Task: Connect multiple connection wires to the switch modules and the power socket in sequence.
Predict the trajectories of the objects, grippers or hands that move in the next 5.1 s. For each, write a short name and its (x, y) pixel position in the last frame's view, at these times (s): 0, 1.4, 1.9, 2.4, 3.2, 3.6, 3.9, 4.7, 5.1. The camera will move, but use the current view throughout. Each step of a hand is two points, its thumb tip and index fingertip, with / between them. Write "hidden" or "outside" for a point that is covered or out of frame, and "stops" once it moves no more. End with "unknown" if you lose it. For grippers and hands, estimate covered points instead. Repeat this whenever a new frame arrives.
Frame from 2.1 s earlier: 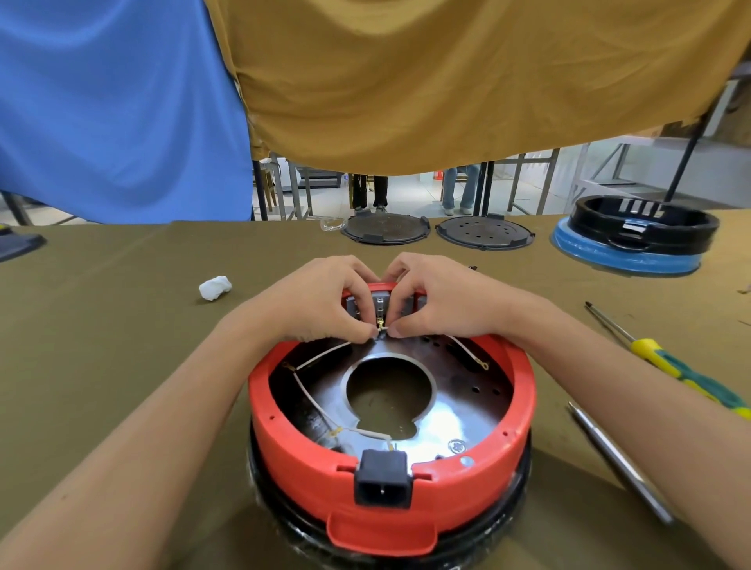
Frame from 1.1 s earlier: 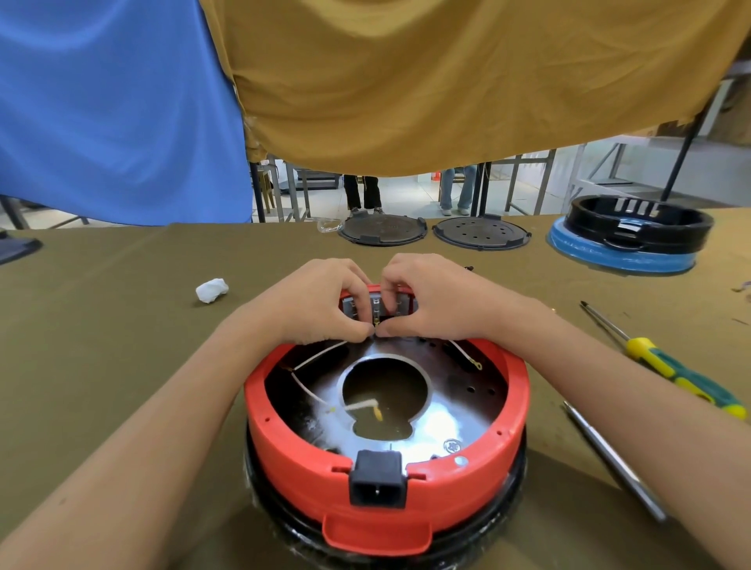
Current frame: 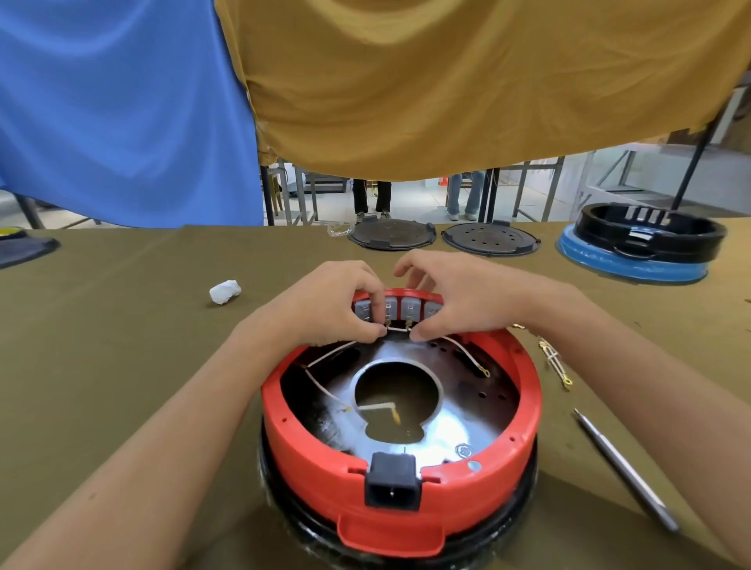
long white wire harness with multiple brass terminals: (356, 343) (353, 342) (353, 342) (366, 331) stops
left hand: (384, 330)/(381, 325) (381, 328)/(383, 328) (387, 326)/(399, 327) (379, 310)/(397, 309) (356, 302)/(366, 305) (366, 335)/(370, 341) (366, 336)/(373, 339) (367, 337)/(372, 334) (361, 334)/(375, 334)
right hand: (408, 335)/(392, 274) (407, 329)/(413, 301) (408, 325)/(415, 300) (410, 328)/(411, 299) (382, 327)/(376, 323) (382, 326)/(378, 329) stops

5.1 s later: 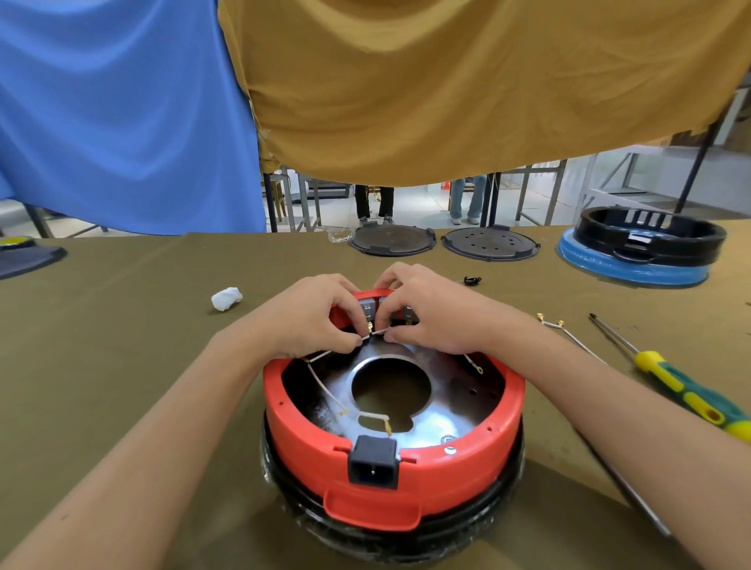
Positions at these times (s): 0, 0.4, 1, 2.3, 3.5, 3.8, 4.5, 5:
right hand: (379, 334)/(377, 336) (380, 331)/(368, 323) (379, 333)/(374, 334) (379, 336)/(372, 337) (375, 325)/(362, 287) (368, 325)/(361, 292) (369, 325)/(364, 293) (405, 330)/(401, 299)

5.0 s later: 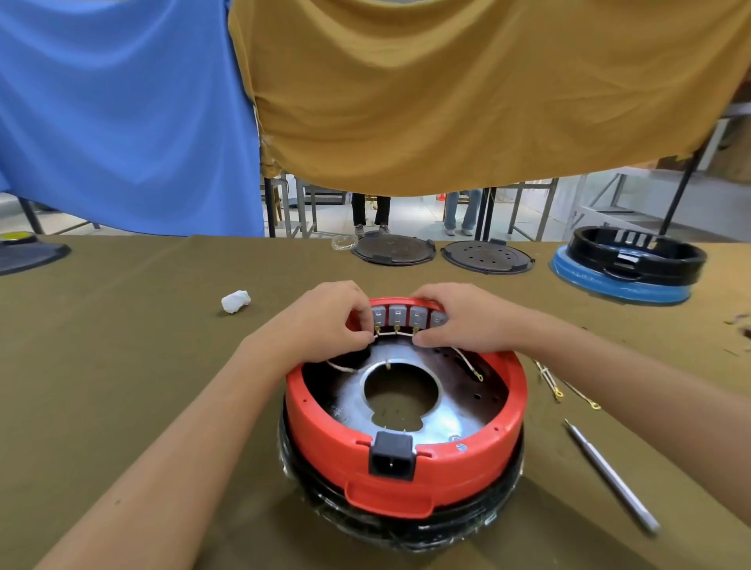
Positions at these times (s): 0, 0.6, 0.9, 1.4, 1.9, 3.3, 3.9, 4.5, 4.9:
round red appliance housing with black base: (404, 414) (402, 414) (402, 414) (404, 416) (414, 353) (447, 443) stops
long white wire harness with multiple brass terminals: (378, 335) (378, 335) (378, 336) (382, 336) (439, 300) (527, 427) stops
left hand: (371, 335)/(371, 338) (373, 334)/(369, 341) (373, 334)/(368, 341) (352, 308)/(371, 296) (345, 318)/(339, 310) (387, 330)/(411, 317) (398, 306)/(402, 295) (409, 310)/(409, 306) (383, 313)/(405, 308)
right hand: (411, 337)/(407, 307) (440, 343)/(404, 307) (435, 343)/(404, 305) (441, 332)/(412, 307) (476, 311)/(472, 302) (407, 339)/(400, 333) (414, 315)/(408, 339) (411, 312)/(413, 327) (415, 314)/(413, 329)

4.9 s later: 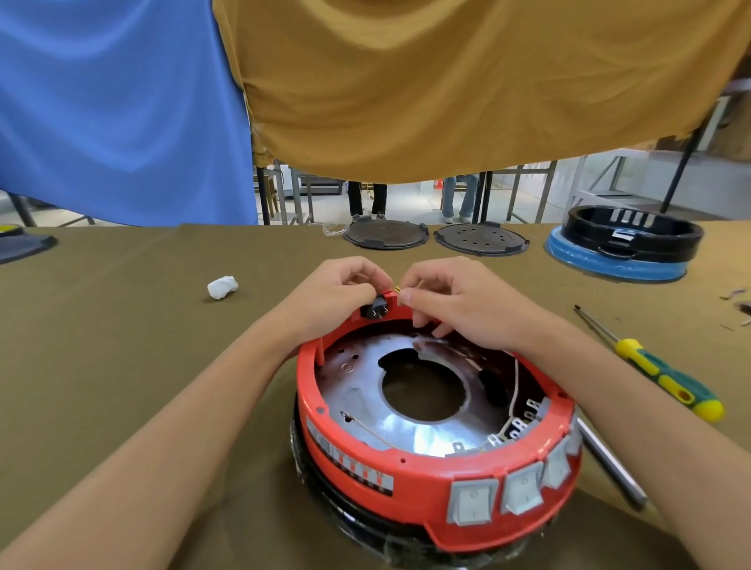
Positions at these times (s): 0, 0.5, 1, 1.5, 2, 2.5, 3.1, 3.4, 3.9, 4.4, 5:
left hand: (369, 293)/(391, 287) (366, 296)/(390, 290) (368, 297)/(389, 291) (368, 296)/(390, 291) (367, 297)/(389, 292) (368, 297)/(390, 293) (368, 298)/(389, 294) (368, 301)/(387, 297) (399, 310)/(393, 291) (396, 316)/(392, 290) (394, 317)/(392, 291)
right hand: (400, 292)/(398, 307) (395, 318)/(401, 335) (385, 321)/(392, 337) (384, 319)/(388, 330) (384, 319)/(391, 333) (374, 316)/(397, 333) (384, 319)/(392, 333) (388, 314)/(397, 325) (427, 314)/(423, 272) (429, 325)/(424, 293) (420, 320)/(420, 279)

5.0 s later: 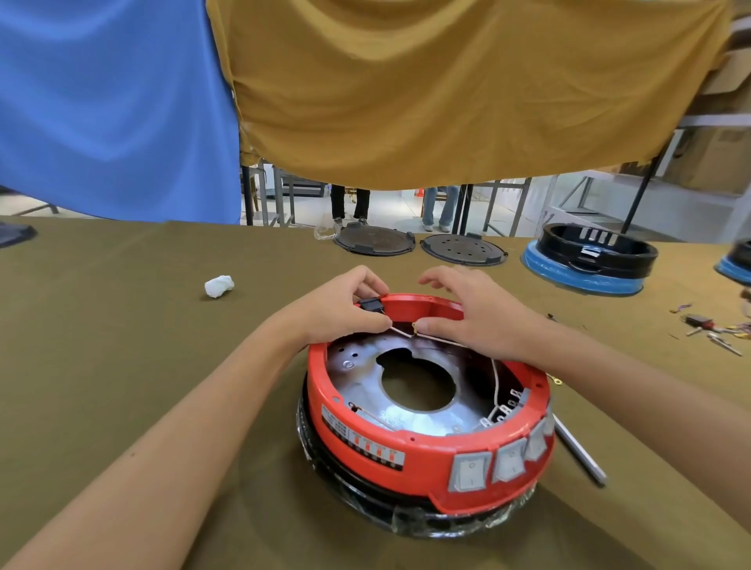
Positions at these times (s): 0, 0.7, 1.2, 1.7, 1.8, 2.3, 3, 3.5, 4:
round red appliance housing with black base: (427, 407) (426, 409) (426, 408) (422, 413) (421, 413) (423, 413) (423, 407) (411, 401) (385, 370)
long white wire harness with multiple brass terminals: (496, 394) (493, 412) (502, 390) (513, 387) (513, 385) (513, 380) (518, 374) (548, 342) (548, 342)
left hand: (391, 320)/(389, 295) (385, 318)/(386, 297) (385, 320)/(395, 296) (378, 311)/(397, 300) (371, 302)/(397, 300) (370, 301)/(396, 301) (369, 310)/(391, 299) (364, 309)/(372, 288) (343, 295)/(339, 276)
right hand: (415, 323)/(415, 286) (368, 383)/(377, 387) (432, 327)/(431, 301) (435, 333)/(429, 297) (430, 325)/(425, 290) (383, 318)/(386, 329) (391, 284)/(403, 307) (486, 287)/(474, 293) (526, 307)/(518, 301)

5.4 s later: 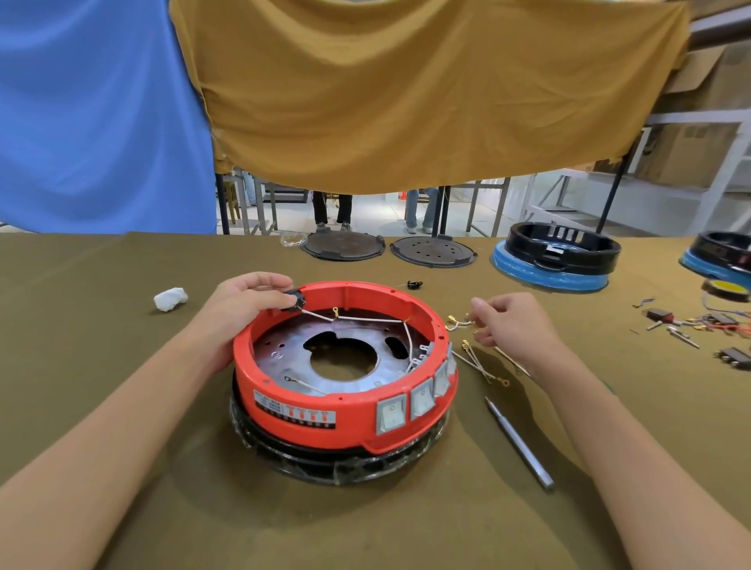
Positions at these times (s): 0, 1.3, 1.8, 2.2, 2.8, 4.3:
round red appliance housing with black base: (343, 378) (316, 361) (330, 374) (336, 377) (331, 402) (358, 428)
long white wire harness with multiple brass terminals: (411, 350) (377, 329) (369, 316) (365, 315) (327, 324) (385, 339)
short white wire with brass terminal: (505, 355) (461, 303) (443, 325) (456, 310) (458, 308) (369, 335)
left hand: (295, 303)/(294, 286) (252, 294)/(257, 282) (250, 314)/(227, 345) (283, 291)/(280, 294) (298, 292)/(288, 296) (404, 310)/(406, 303)
right hand: (473, 301)/(468, 317) (450, 278)/(447, 279) (436, 297)/(425, 285) (443, 289)/(432, 277) (441, 291)/(433, 269) (412, 278)/(404, 271)

